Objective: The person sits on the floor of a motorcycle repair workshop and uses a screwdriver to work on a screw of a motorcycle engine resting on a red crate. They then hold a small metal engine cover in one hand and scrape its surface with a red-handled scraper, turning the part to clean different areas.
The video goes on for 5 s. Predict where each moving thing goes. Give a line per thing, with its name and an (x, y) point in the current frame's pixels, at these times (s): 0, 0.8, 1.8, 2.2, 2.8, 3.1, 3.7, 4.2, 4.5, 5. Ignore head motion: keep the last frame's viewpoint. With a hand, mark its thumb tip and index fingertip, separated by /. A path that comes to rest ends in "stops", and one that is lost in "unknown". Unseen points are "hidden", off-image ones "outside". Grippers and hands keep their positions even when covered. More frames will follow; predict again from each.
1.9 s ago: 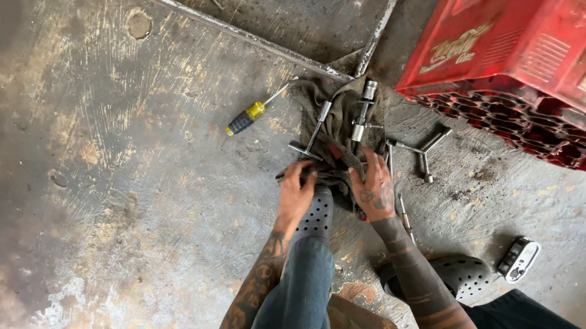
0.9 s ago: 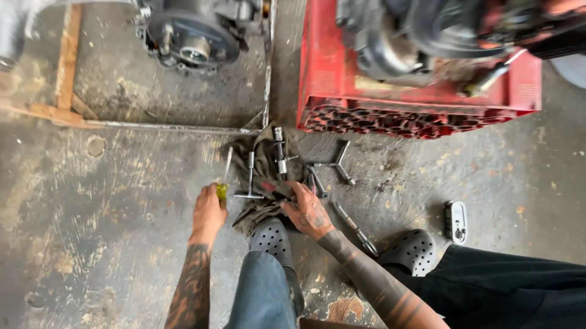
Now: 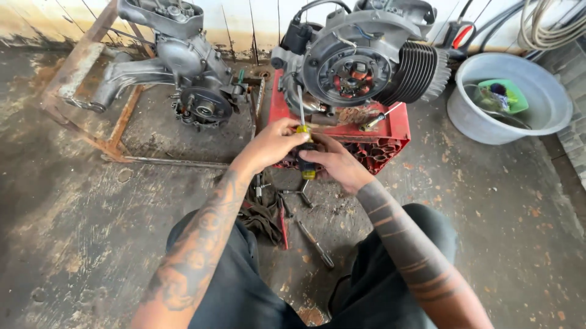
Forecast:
yellow and black screwdriver: (304, 134) (302, 141) (293, 133) (292, 131) (290, 131) (290, 125) stops
left hand: (309, 136)/(301, 127) (294, 141)/(291, 127) (291, 128)/(292, 112) (287, 128)/(290, 112) (286, 125)/(288, 112) (286, 126)/(287, 115) (296, 155)/(288, 124) (299, 167)/(289, 127) (297, 167)/(288, 129) (296, 173)/(289, 133)
right hand: (300, 154)/(304, 139) (309, 160)/(308, 142) (306, 140)/(293, 137) (306, 141)/(294, 138) (304, 139)/(292, 139) (301, 130)/(290, 136) (302, 120)/(300, 109) (299, 122)/(300, 109) (297, 124)/(298, 108) (296, 129)/(297, 111)

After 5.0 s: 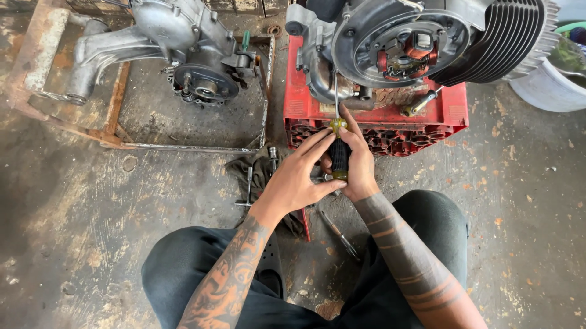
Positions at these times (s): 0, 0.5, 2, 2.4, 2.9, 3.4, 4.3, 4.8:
left hand: (343, 186)/(335, 136) (343, 185)/(335, 135) (343, 181)/(332, 133) (341, 184)/(330, 134) (300, 59)/(286, 26) (338, 38)/(338, 7) (336, 22)/(328, 2) (336, 22)/(338, 9)

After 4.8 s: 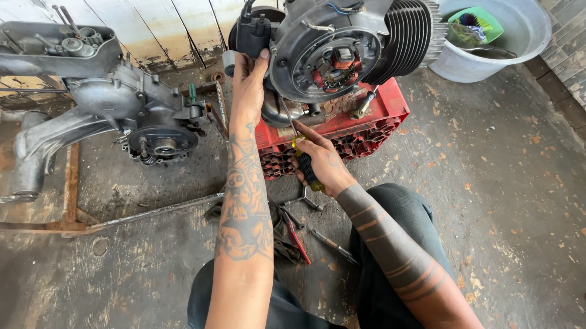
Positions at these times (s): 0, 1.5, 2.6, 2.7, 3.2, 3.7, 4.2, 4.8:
yellow and black screwdriver: (299, 146) (297, 146) (296, 147) (296, 148) (296, 148) (292, 147) (289, 147) (284, 150)
left hand: (266, 56)/(264, 46) (256, 68)/(245, 45) (310, 179)/(292, 158) (311, 178)/(293, 157) (312, 180)/(293, 158) (310, 179)/(289, 157) (309, 190)/(285, 164) (297, 192)/(278, 167)
right hand: (302, 144)/(294, 120) (298, 154)/(293, 124) (302, 153)/(293, 129) (302, 154)/(293, 129) (300, 157)/(290, 131) (297, 155)/(289, 132) (286, 154)/(287, 131) (275, 158)/(285, 132)

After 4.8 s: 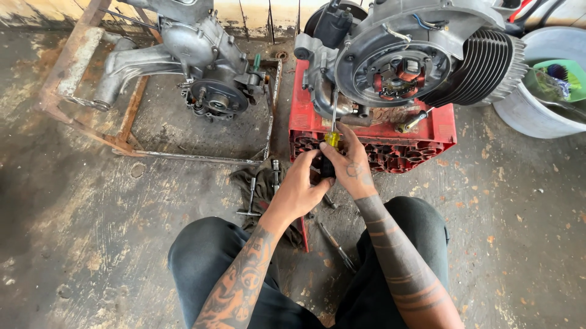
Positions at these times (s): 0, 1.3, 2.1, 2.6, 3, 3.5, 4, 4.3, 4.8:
left hand: (330, 179)/(320, 153) (337, 181)/(321, 149) (320, 177)/(316, 151) (325, 178)/(323, 155) (334, 184)/(318, 156) (321, 171)/(326, 162) (333, 182)/(324, 164) (332, 182)/(329, 169) (325, 175)/(337, 165)
right hand: (321, 143)/(337, 124) (335, 139)/(337, 131) (328, 140)/(326, 133) (331, 136)/(330, 130) (325, 137)/(329, 131) (331, 140)/(327, 125) (322, 138)/(331, 126) (317, 140)/(333, 126) (333, 139)/(333, 123)

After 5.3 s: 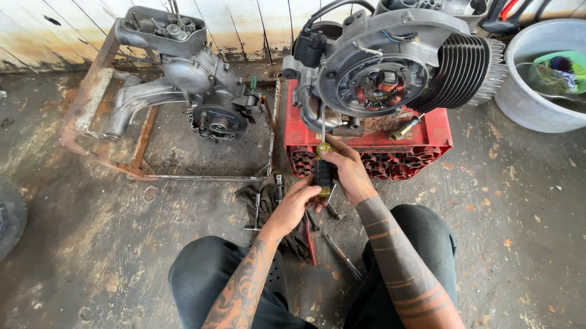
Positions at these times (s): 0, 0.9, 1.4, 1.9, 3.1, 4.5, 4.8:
left hand: (318, 189)/(328, 178) (309, 187)/(316, 178) (320, 195)/(305, 171) (316, 186)/(311, 168) stops
right hand: (323, 153)/(325, 137) (309, 160)/(312, 143) (307, 157)/(320, 143) (318, 158)/(319, 143) (319, 157)/(322, 140) (324, 156)/(322, 142) (318, 162)/(322, 144)

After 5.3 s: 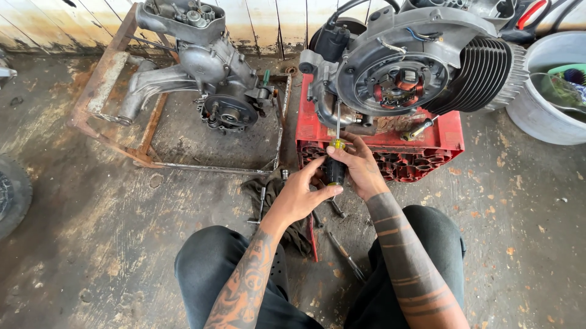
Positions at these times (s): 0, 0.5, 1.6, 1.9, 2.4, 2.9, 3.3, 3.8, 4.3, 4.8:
left hand: (335, 190)/(322, 159) (331, 182)/(319, 149) (340, 187)/(305, 143) (336, 186)/(301, 142) (338, 191)/(303, 143) (338, 190)/(304, 143) (339, 190)/(306, 143) (340, 191)/(307, 142) (340, 189)/(306, 141) (336, 189)/(301, 140)
right hand: (329, 148)/(339, 133) (341, 147)/(339, 133) (331, 143)/(327, 150) (336, 144)/(321, 148) (342, 150)/(327, 155) (341, 150)/(328, 155) (342, 150)/(327, 154) (343, 151)/(328, 154) (340, 151)/(326, 152) (323, 151)/(325, 152)

